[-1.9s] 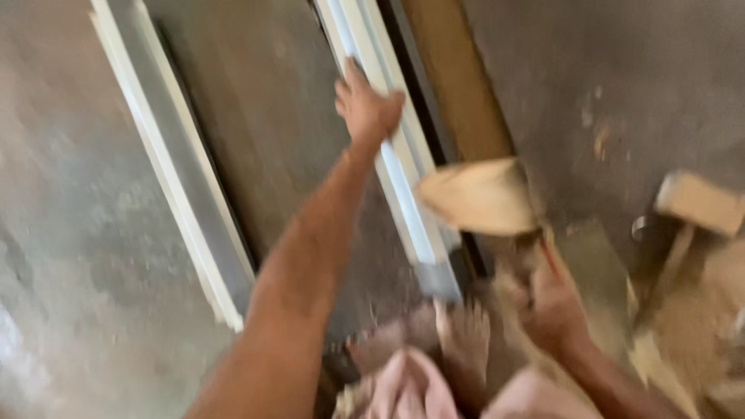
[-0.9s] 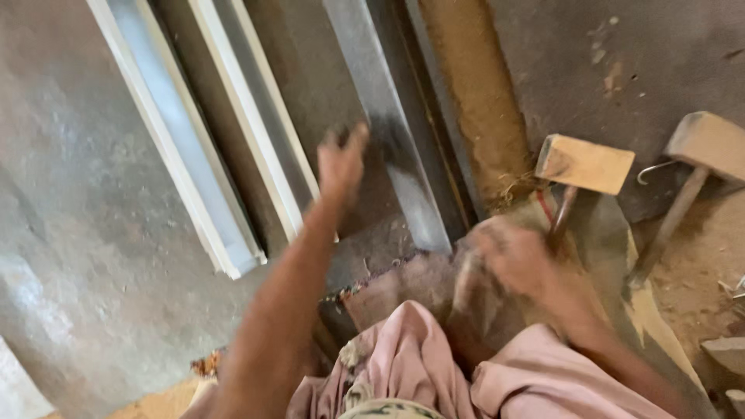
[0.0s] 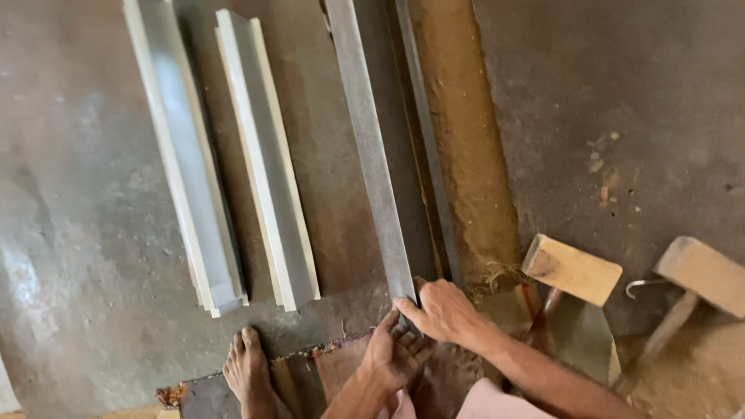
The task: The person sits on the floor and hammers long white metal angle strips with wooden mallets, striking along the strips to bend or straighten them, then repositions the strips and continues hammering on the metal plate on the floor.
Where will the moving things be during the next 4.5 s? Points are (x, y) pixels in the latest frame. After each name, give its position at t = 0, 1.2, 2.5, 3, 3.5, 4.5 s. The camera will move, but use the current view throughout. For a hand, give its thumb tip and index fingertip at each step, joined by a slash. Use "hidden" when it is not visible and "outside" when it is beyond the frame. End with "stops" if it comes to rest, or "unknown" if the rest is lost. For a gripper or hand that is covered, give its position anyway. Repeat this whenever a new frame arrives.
light wooden mallet: (567, 279) (567, 279) (568, 269) outside (617, 300) (534, 296)
folded white metal strip: (265, 161) (265, 161) (275, 171) (155, 141) (283, 158) (436, 178)
long dark steel rail: (390, 140) (460, 129) (456, 215) stops
left hand: (396, 308)/(420, 316) (447, 312)/(450, 308) (312, 224)/(265, 198) (51, 156)/outside unknown
right hand: (398, 303)/(431, 313) (486, 282)/(475, 283) (525, 319)/(546, 319) (742, 356)/outside (562, 278)/(561, 268) (517, 358)/(541, 350)

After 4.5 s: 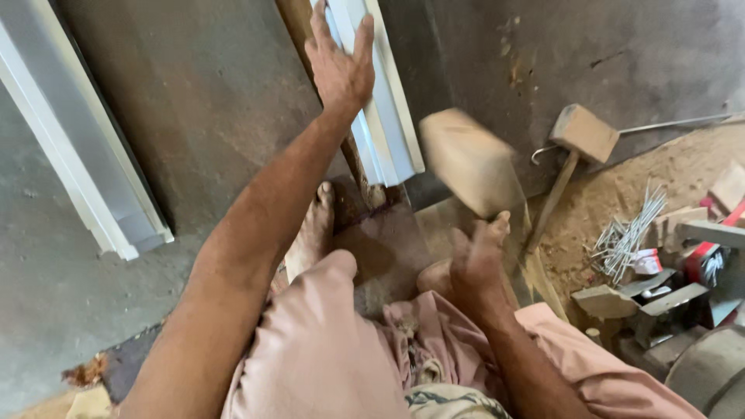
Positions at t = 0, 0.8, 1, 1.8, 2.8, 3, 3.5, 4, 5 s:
light wooden mallet: (474, 169) (513, 127) (511, 88) outside (697, 11) (604, 139) (488, 158) (502, 143) (422, 24)
folded white metal strip: (370, 76) (368, 91) (370, 102) (370, 99) (342, 16) (367, 59) (379, 85) (376, 93) (372, 95)
left hand: (369, 22)/outside (373, 80)/(336, 63) (384, 106)/(343, 86) (401, 145)/(353, 120) (358, 63)/outside (391, 68)/(323, 27) (378, 46)/(344, 20) (373, 72)/(339, 46) (401, 145)/(355, 118)
right hand: (465, 226)/(481, 218) (462, 191)/(470, 185) (459, 173)/(465, 169) (435, 73)/(443, 80) (601, 126)/(572, 149) (551, 213)/(526, 230) (475, 230)/(494, 218) (465, 206)/(481, 192) (444, 99)/(455, 104)

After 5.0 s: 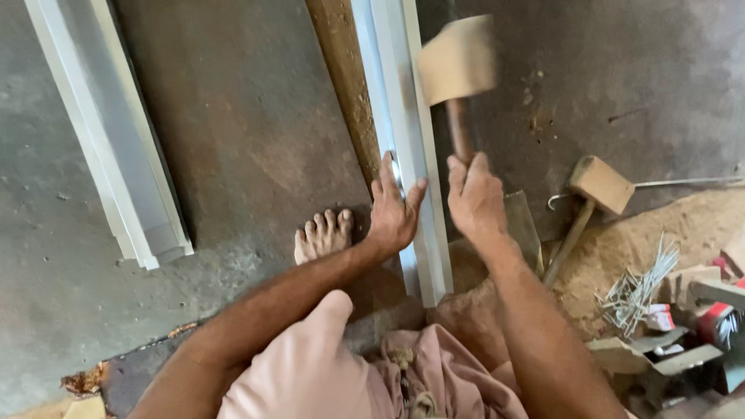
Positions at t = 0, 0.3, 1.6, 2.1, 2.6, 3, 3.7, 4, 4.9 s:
light wooden mallet: (458, 76) (453, 5) (417, 90) stops
folded white metal strip: (402, 134) (401, 135) (285, 138) (206, 18) outside (207, 100) stops
folded white metal strip: (107, 126) (107, 126) (107, 126) (107, 126) (107, 126) (70, 59) (124, 127) (126, 135) outside
left hand: (425, 183)/(382, 152) (426, 189)/(380, 159) (301, 189)/(286, 185) (205, 36)/outside outside (158, 88)/(41, 38) (158, 150)/(62, 96) (153, 149)/(50, 92) outside
right hand: (473, 145)/(482, 150) (477, 72)/(483, 74) (301, 207)/(306, 194) (285, 173)/(292, 111) (212, 54)/outside (232, 160)/(227, 97) (311, 172)/(313, 146) (416, 174)/(429, 153) (447, 142)/(439, 156)

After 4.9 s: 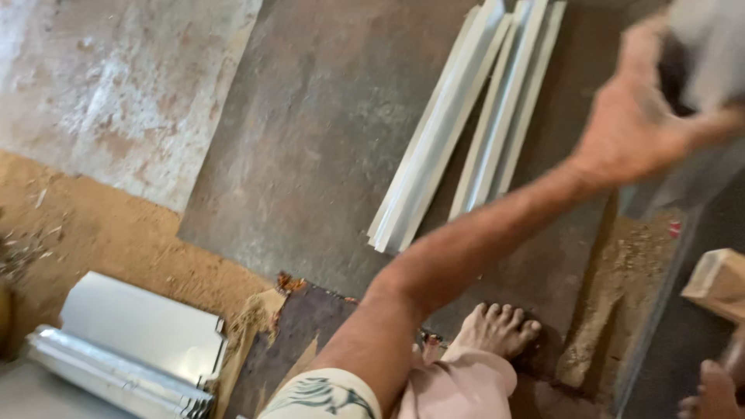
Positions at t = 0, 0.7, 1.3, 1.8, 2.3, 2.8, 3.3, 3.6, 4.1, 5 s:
light wooden mallet: (719, 289) outside outside outside outside outside outside outside outside outside
folded white metal strip: (693, 99) (674, 245) (667, 279) (665, 277) (664, 281) (669, 275) (672, 267) (667, 273) (653, 284) (726, 217)
left hand: (724, 127)/(662, 40) (703, 242)/(638, 204) (702, 264)/(644, 229) (687, 272)/(622, 245) (675, 299)/(621, 276) (669, 324)/(609, 296) (666, 340)/(602, 305) (663, 344)/(598, 310) (646, 346)/(588, 313) (723, 272)/(634, 205)
right hand: (714, 350)/(689, 356) outside outside outside outside outside outside outside outside outside

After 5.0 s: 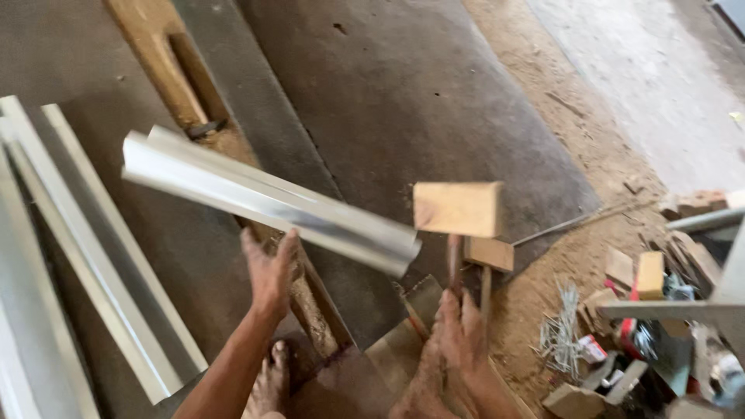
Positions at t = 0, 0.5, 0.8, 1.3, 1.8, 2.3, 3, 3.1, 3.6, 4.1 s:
light wooden mallet: (456, 221) (415, 295) (403, 287) (346, 278) (361, 224) (287, 195) (276, 145) (305, 165) (307, 234) (307, 234)
folded white metal strip: (270, 200) (298, 242) (302, 247) (303, 253) (304, 263) (297, 255) (297, 265) (272, 254) (217, 280) (211, 279)
left hand: (296, 231)/(232, 226) (299, 224)/(254, 200) (303, 224)/(259, 203) (304, 238)/(272, 223) (320, 266)/(285, 255) (328, 280)/(289, 267) (324, 288)/(283, 274) (299, 279)/(254, 267) (224, 280)/(184, 276) (246, 333)/(183, 320)
right hand: (448, 294)/(442, 300) (429, 375)/(436, 367) (420, 368)/(432, 350) (392, 337)/(402, 329) (374, 284)/(384, 276) (346, 243)/(359, 237) (328, 189)/(341, 189) (342, 206)/(344, 224) (256, 330)/(259, 324) (244, 350)/(250, 330)

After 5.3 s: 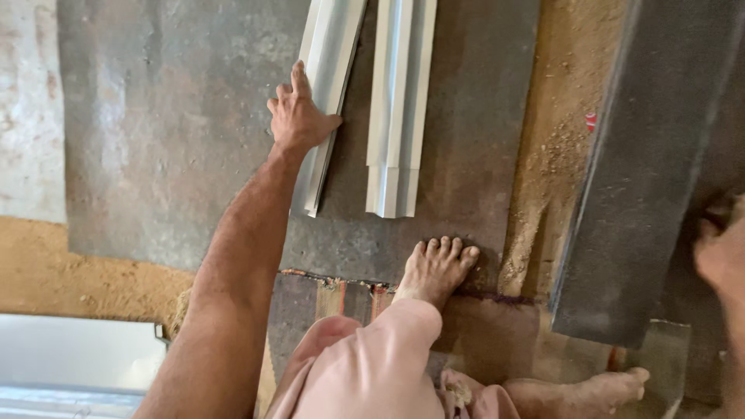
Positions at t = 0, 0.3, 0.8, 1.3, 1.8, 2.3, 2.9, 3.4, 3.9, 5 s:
light wooden mallet: (719, 215) hidden hidden hidden outside outside outside (687, 277) outside outside
folded white metal strip: (325, 91) (292, 101) (285, 113) (296, 94) (740, 75) (592, 156) (602, 165) (598, 165) (588, 182) (583, 188)
left hand: (336, 125)/(293, 63) (299, 137)/(262, 85) (294, 139)/(255, 79) (306, 81)/(273, 33) (727, 105)/outside (608, 133)/(547, 108) (618, 142)/(576, 130) (600, 158)/(544, 148) (584, 201)/(540, 185) (571, 244)/(524, 222)

